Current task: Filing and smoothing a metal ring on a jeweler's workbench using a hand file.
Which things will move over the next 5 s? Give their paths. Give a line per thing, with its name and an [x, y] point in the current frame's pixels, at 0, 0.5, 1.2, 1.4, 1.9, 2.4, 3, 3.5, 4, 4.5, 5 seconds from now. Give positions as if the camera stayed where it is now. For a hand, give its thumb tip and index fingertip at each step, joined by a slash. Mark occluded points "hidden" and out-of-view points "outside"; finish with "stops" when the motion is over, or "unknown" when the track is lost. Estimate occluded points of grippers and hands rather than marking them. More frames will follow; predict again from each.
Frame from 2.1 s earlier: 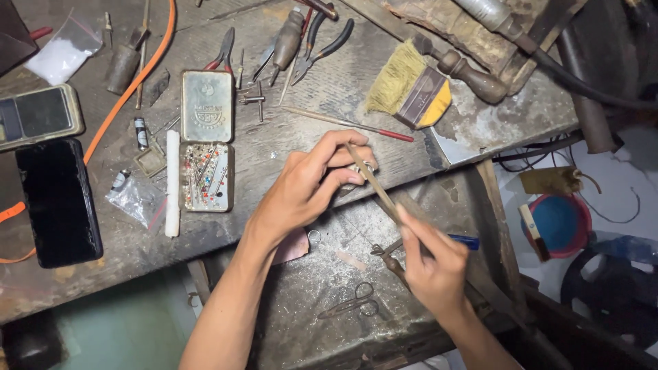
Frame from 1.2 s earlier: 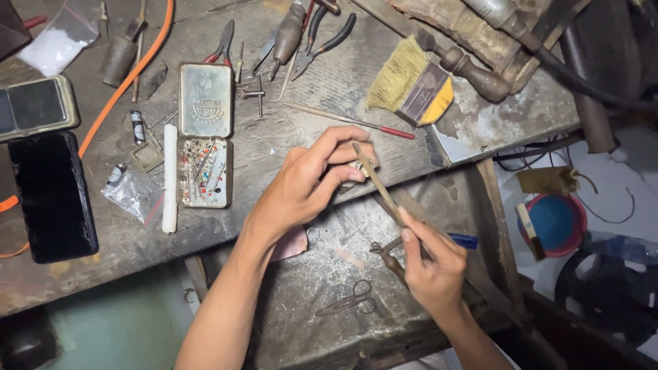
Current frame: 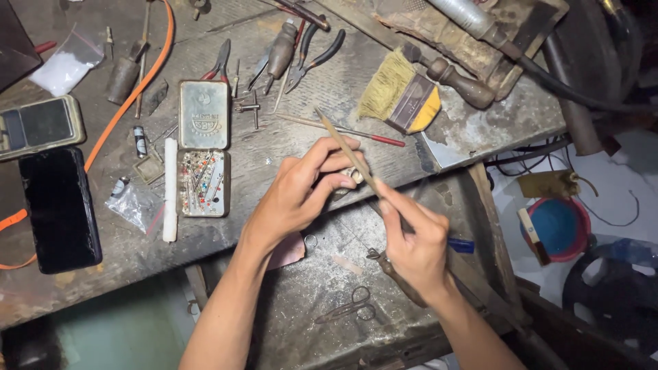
long metal hand file: [362, 168] [360, 167] [383, 207] [354, 155] [354, 157] [352, 160] [381, 198] [379, 204] [386, 211] [399, 178] [379, 206]
left hand: [354, 178]/[358, 147] [353, 176]/[359, 147] [349, 172]/[355, 145] [349, 173]/[356, 145] [354, 179]/[358, 147] [353, 177]/[359, 145] [351, 176]/[356, 146] [349, 173]/[354, 146] [354, 177]/[357, 146] [359, 188]/[354, 152] [358, 183]/[338, 158]
right hand: [388, 204]/[376, 181] [387, 206]/[379, 184] [396, 229]/[394, 209] [383, 198]/[380, 174] [387, 198]/[375, 179] [385, 200]/[374, 181] [399, 225]/[391, 205] [395, 228]/[390, 210] [404, 234]/[392, 215] [407, 213]/[401, 188] [386, 240]/[387, 218]

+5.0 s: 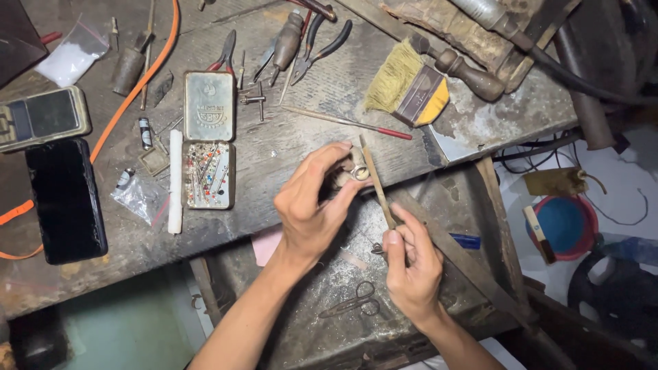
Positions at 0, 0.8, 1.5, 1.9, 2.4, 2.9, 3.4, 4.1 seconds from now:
left hand: [365, 177]/[344, 152] [360, 176]/[349, 165] [359, 176]/[348, 164] [358, 176]/[349, 162] [355, 177]/[351, 166] [364, 181]/[350, 166] [359, 183]/[353, 174] [350, 179]/[349, 175]
right hand: [391, 237]/[392, 215] [402, 230]/[408, 205] [397, 234]/[399, 211] [394, 231]/[393, 209] [398, 232]/[401, 211] [396, 236]/[403, 211] [394, 238]/[399, 215] [392, 236]/[397, 213]

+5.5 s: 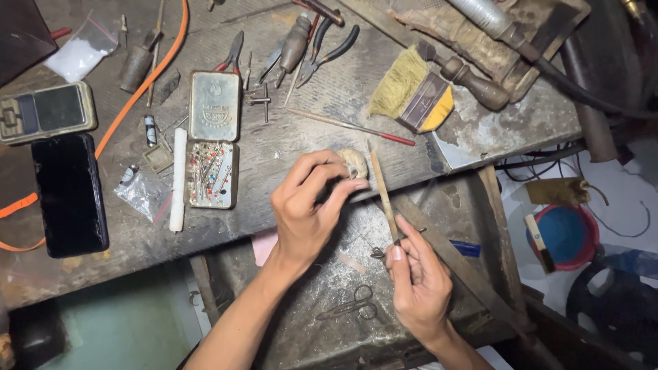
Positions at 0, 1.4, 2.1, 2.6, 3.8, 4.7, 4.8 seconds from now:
long metal hand file: [389, 210] [378, 229] [364, 207] [364, 212] [355, 179] [358, 190] [344, 153]
left hand: [363, 180]/[346, 176] [349, 181]/[347, 171] [350, 170]/[342, 167] [355, 177]/[344, 169] [357, 178]/[343, 168] [355, 179]/[341, 165] [351, 184]/[340, 162]
right hand: [394, 253]/[402, 220] [384, 263]/[386, 235] [368, 243]/[362, 224] [367, 245]/[364, 221] [361, 224]/[356, 208] [364, 226]/[359, 205] [364, 207]/[354, 188]

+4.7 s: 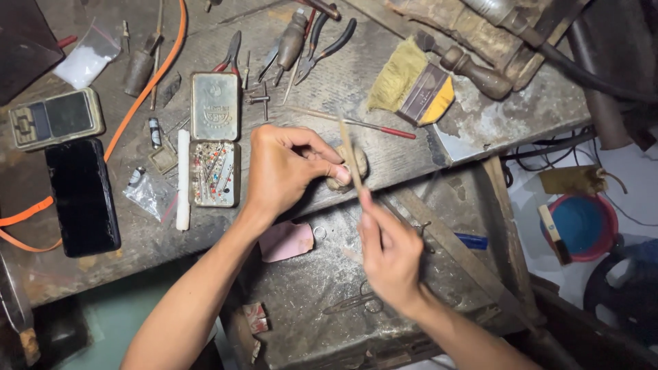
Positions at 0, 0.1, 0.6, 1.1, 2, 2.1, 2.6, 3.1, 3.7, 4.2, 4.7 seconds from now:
long metal hand file: [358, 184] [342, 147] [344, 148] [351, 168] [343, 147] [358, 193] [361, 207] [375, 137] [381, 137] [377, 139] [382, 139]
small silver ring: [347, 172] [345, 169] [345, 169] [345, 169] [344, 169] [344, 170] [345, 169] [344, 173] [367, 207] [363, 204] [363, 202]
left hand: [353, 174]/[339, 160] [350, 178]/[338, 157] [354, 168]/[337, 159] [352, 171]/[331, 160] [343, 165]/[316, 160] [338, 162]/[315, 160] [347, 175]/[322, 157] [351, 174]/[326, 156] [366, 208]/[362, 209] [358, 204]/[355, 200] [363, 212]/[360, 195]
right hand: [364, 220]/[359, 199] [364, 201]/[353, 182] [358, 204]/[357, 178] [356, 213]/[352, 190] [356, 205]/[356, 176] [358, 230]/[358, 206] [365, 242]/[359, 221] [382, 201]/[388, 164] [368, 210]/[367, 203] [380, 205]/[377, 218] [378, 208]/[373, 208]

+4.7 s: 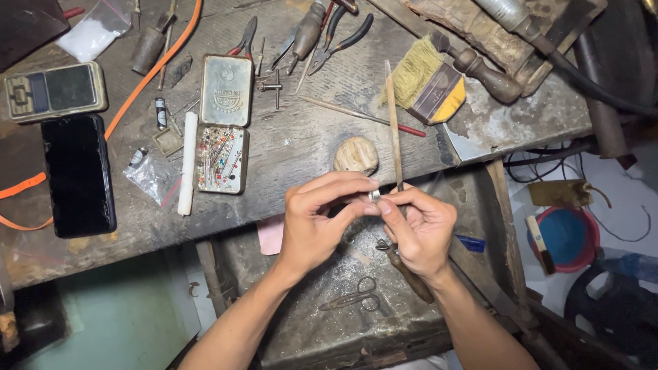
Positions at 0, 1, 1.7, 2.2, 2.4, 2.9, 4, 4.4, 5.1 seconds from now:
long metal hand file: [395, 135] [379, 159] [379, 158] [378, 205] [376, 200] [372, 160] [362, 145] [370, 157] [375, 173]
small silver ring: [374, 195] [359, 185] [356, 165] [362, 169] stops
left hand: [377, 203]/[374, 186] [361, 195]/[353, 173] [356, 168]/[351, 156] [365, 172]/[358, 162] [367, 174]/[358, 164] [368, 169]/[358, 155] [367, 172]/[359, 158] [373, 170]/[360, 166] [363, 170]/[358, 155]
right hand: [386, 203]/[381, 203] [389, 193]/[386, 168] [390, 207]/[395, 174] [380, 243]/[384, 215] [376, 239]/[381, 210] [382, 210]/[374, 188] [383, 198]/[367, 179] [383, 210]/[377, 183] [388, 218]/[378, 193]

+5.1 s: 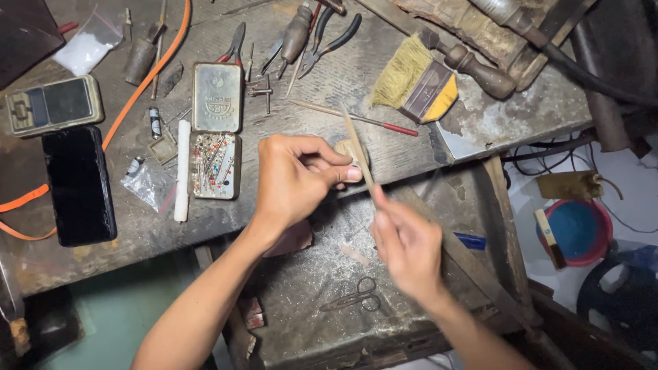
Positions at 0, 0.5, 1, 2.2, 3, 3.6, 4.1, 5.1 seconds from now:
long metal hand file: [367, 175] [356, 134] [387, 120] [396, 126] [387, 171] [350, 145] [345, 134] [352, 153]
small silver ring: [355, 170] [353, 172] [372, 189] [365, 196] [350, 163] [347, 162] stops
left hand: [354, 172]/[349, 157] [354, 174]/[347, 157] [367, 196]/[365, 175] [364, 203]/[362, 177] [353, 169]/[346, 164] [351, 165]/[339, 164] [349, 164]/[343, 151] [348, 160]/[337, 160]
right hand: [381, 220]/[370, 195] [377, 191]/[368, 159] [370, 197]/[376, 183] [372, 201]/[377, 187] [394, 227]/[400, 192] [364, 202]/[357, 179] [362, 192]/[352, 169] [356, 207]/[354, 179]

